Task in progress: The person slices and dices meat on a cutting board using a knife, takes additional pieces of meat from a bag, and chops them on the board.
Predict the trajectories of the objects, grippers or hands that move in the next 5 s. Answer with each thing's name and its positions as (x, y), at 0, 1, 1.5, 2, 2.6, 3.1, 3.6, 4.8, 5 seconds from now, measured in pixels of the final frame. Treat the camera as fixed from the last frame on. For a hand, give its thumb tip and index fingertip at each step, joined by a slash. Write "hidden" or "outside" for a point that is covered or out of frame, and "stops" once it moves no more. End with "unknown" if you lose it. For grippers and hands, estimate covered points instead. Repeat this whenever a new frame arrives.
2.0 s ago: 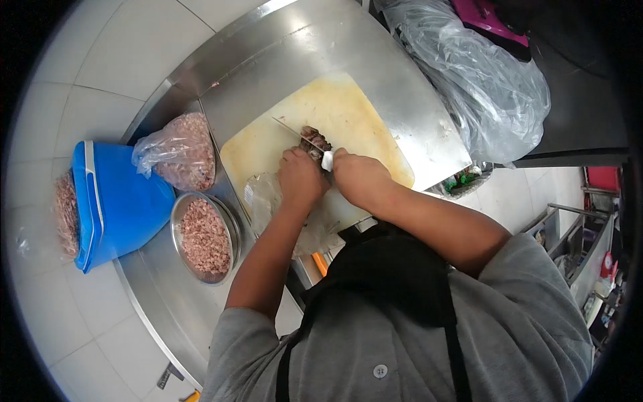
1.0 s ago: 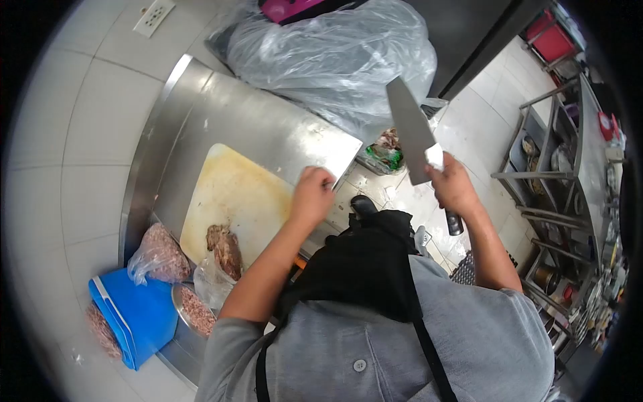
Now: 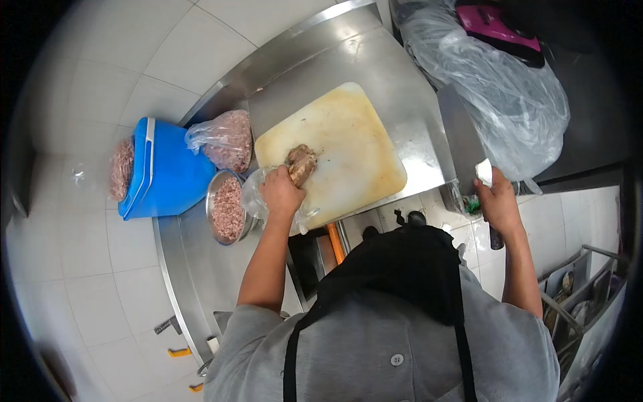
large kitchen knife: (470, 156) (450, 178) (467, 204) (507, 254) (539, 272) (509, 223) (472, 206) (338, 142) (354, 154)
tapered piece of browned meat: (300, 166) (341, 127) (341, 127) (341, 127) (341, 127) (341, 127) (330, 134) (335, 160) (334, 162)
small clear plastic bag: (259, 196) (281, 204) (218, 165) (441, 176) (493, 198) stops
left hand: (298, 190)/(286, 178) (281, 215)/(262, 193) (205, 167)/(209, 159) (458, 204)/(457, 177) (492, 213)/(498, 205) (324, 116)/(317, 120) (321, 126)/(314, 119) (344, 164)/(333, 152) (341, 167)/(328, 154)
right hand: (480, 182)/(482, 174) (455, 201)/(459, 200) (466, 229)/(469, 229) (498, 278)/(501, 278) (530, 289)/(530, 290) (510, 253)/(514, 249) (480, 237)/(486, 230) (365, 165)/(366, 164) (381, 184)/(385, 176)

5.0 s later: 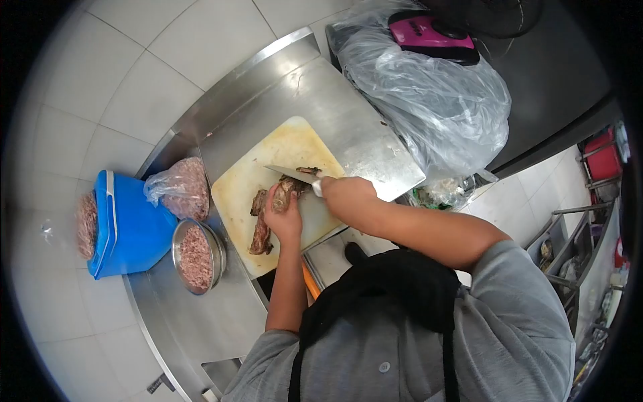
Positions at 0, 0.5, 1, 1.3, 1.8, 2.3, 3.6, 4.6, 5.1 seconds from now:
large kitchen knife: (303, 178) (314, 165) (313, 175) (302, 171) (330, 164) (328, 186) (289, 190) (326, 194) (313, 216)
tapered piece of browned meat: (286, 191) (298, 190) (300, 193) (293, 198) (291, 200) (255, 182) stops
long strip of browned meat: (260, 223) (260, 223) (260, 223) (260, 223) (260, 223) (265, 216) (296, 226) (295, 221) (284, 198)
left hand: (294, 194)/(280, 183) (304, 196)/(290, 186) (302, 200)/(289, 188) (294, 206)/(282, 195) (281, 206)/(268, 195) (266, 228)/(252, 227) (293, 227)/(299, 222) (273, 221)/(276, 204) (279, 210)/(295, 213)
right hand: (334, 200)/(337, 192) (348, 180)/(348, 174) (346, 190)/(347, 186) (332, 182)/(334, 181) (350, 182)/(356, 176) (352, 202)/(358, 196) (320, 196)/(318, 193) (353, 208)/(355, 201) (360, 224)/(351, 215)

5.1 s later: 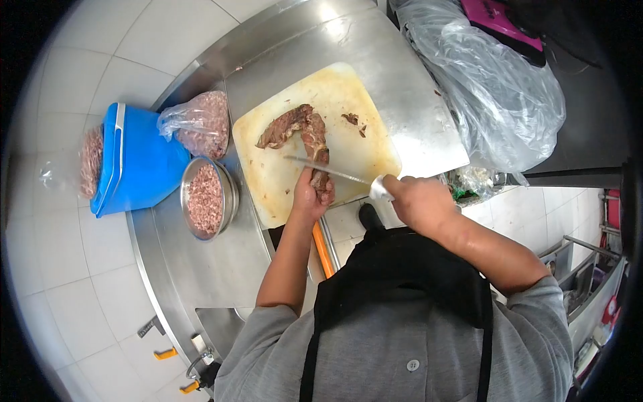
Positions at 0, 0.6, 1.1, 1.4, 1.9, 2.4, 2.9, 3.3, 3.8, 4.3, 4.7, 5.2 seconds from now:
large kitchen knife: (350, 178) (352, 173) (322, 184) (299, 180) (302, 180) (338, 167) (326, 191) (303, 183) (316, 188) (312, 180) (357, 155) (414, 155)
long strip of browned meat: (316, 149) (298, 163) (305, 156) (303, 157) (305, 158) (299, 169) (307, 155) (306, 156) (307, 152) (307, 153) (307, 150) (307, 147)
left hand: (308, 162)/(326, 167) (286, 183)/(268, 176) (302, 190)/(293, 191) (300, 188)/(294, 190) (301, 191)/(294, 192) (294, 187)/(291, 183) (298, 190)/(295, 191) (300, 191)/(294, 190) (295, 194)/(294, 189) (299, 193)/(294, 190) (310, 172)/(298, 168) (315, 167)/(315, 166)
right hand: (401, 199)/(393, 186) (395, 195)/(392, 185) (367, 199)/(361, 193) (337, 194)/(336, 191) (334, 196)/(333, 193) (370, 189)/(369, 186) (372, 203)/(369, 199) (342, 197)/(339, 192) (364, 200)/(359, 192) (356, 194)/(351, 186) (406, 178)/(398, 169) (439, 185)/(448, 180)

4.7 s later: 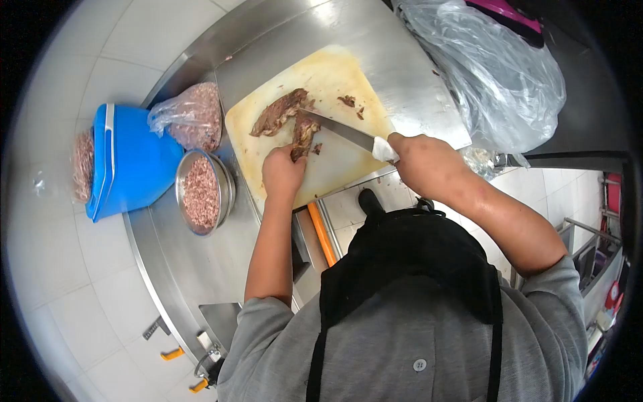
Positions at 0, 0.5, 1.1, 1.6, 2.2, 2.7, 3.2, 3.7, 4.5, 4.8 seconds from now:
large kitchen knife: (357, 137) (416, 136) (382, 113) (349, 105) (312, 163) (370, 180) (558, 193) (528, 189) (387, 166) (379, 168)
long strip of browned meat: (303, 136) (303, 133) (280, 125) (274, 129) (274, 129) (274, 129) (274, 129) (274, 129) (271, 139) (279, 137)
dark meat trimmings: (351, 104) (351, 104) (351, 104) (311, 118) (292, 161) (324, 152) hidden hidden hidden hidden
left hand: (307, 158)/(295, 154) (312, 152)/(312, 151) (325, 111)/(300, 101) (316, 111)/(306, 106) (297, 154)/(282, 150) (314, 151)/(316, 140) (476, 136)/(473, 148) (344, 140)/(339, 132) (259, 162)/(254, 147) (265, 163)/(263, 149)
right hand: (411, 159)/(401, 150) (444, 166)/(453, 160) (394, 134)/(397, 142) (358, 125)/(366, 132) (331, 186)/(340, 198) (405, 211)/(399, 196) (557, 225)/(557, 219) (530, 218)/(533, 209) (401, 208)/(411, 194) (394, 206)/(405, 196)

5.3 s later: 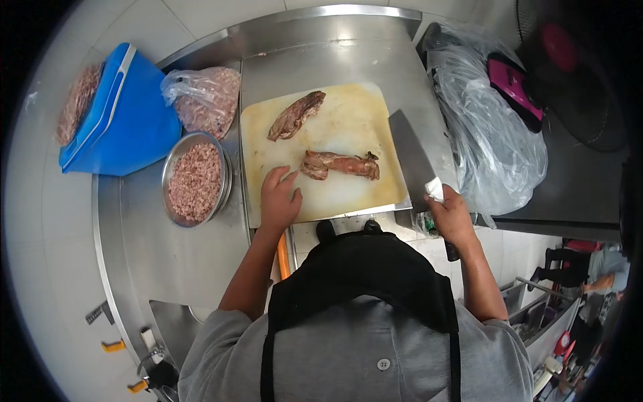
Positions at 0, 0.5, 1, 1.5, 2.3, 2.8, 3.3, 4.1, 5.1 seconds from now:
large kitchen knife: (417, 169) (347, 176) (334, 160) (348, 186) (344, 193) (325, 178) (339, 179) (337, 179) (343, 187)
small pinkish piece of meat: hidden hidden (315, 172) (318, 187) (318, 188) (320, 189) (328, 185) (324, 182) (323, 182)
left hand: (296, 190)/(296, 173) (312, 175)/(312, 171) (306, 173)/(307, 166) (311, 193)/(312, 186) (311, 189)/(312, 183) (312, 191)/(316, 185) (322, 188)/(324, 183) (319, 186)/(320, 182) (314, 189)/(316, 184)
right hand: (428, 196)/(434, 196) (387, 191)/(387, 183) (370, 168)/(368, 164) (381, 199)/(386, 196) (380, 213)/(385, 203) (356, 195)/(361, 189) (373, 196)/(373, 193) (373, 194)/(372, 191) (383, 207)/(382, 198)

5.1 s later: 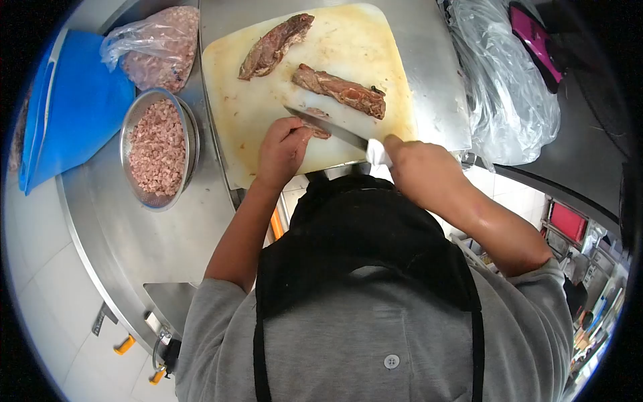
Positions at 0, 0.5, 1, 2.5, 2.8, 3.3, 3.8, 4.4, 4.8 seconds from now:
large kitchen knife: (347, 137) (341, 134) (325, 130) (341, 125) (336, 135) (309, 132) (316, 145) (303, 146) (301, 150)
small pinkish piece of meat: (316, 128) (317, 127) (318, 117) (297, 136) (302, 130) stops
left hand: (305, 137)/(307, 130) (305, 135)/(305, 132) (301, 143)/(305, 135) (282, 139)/(274, 129) (304, 140)/(299, 135) (300, 140)/(300, 135) (301, 149)/(300, 145) (296, 153)/(293, 147) (296, 162)/(295, 157)
right hand: (400, 164)/(398, 152) (392, 160)/(389, 150) (375, 152)/(370, 146) (389, 154)/(387, 145) (389, 159)/(385, 150) (361, 149)/(359, 143) (375, 162)/(371, 154) (356, 161)/(351, 152) (355, 169)/(350, 158)

